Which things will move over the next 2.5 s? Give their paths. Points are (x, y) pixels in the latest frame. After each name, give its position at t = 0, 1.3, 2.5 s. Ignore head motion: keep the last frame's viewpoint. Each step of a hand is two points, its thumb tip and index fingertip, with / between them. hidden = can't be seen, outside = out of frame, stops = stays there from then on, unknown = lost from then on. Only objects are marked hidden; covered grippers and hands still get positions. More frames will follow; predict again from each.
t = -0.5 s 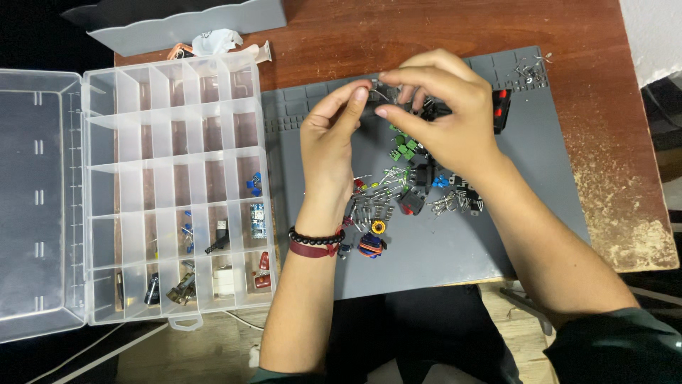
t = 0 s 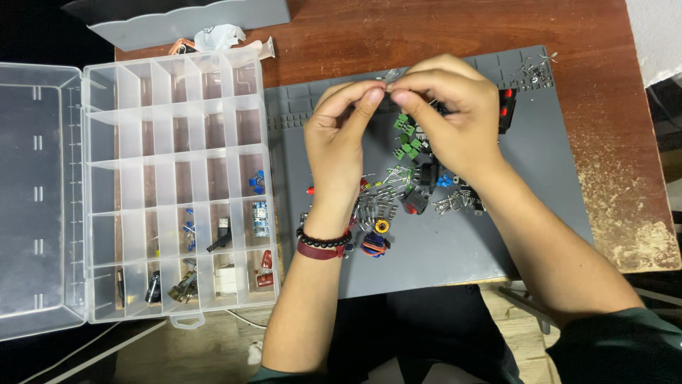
small electronic component with wire leads: (387, 87) (386, 91) (405, 86)
left hand: (378, 94)/(382, 86) (381, 95)/(387, 92) (396, 98)/(403, 93)
right hand: (394, 91)/(391, 90) (385, 102)/(390, 81) (411, 82)/(404, 81)

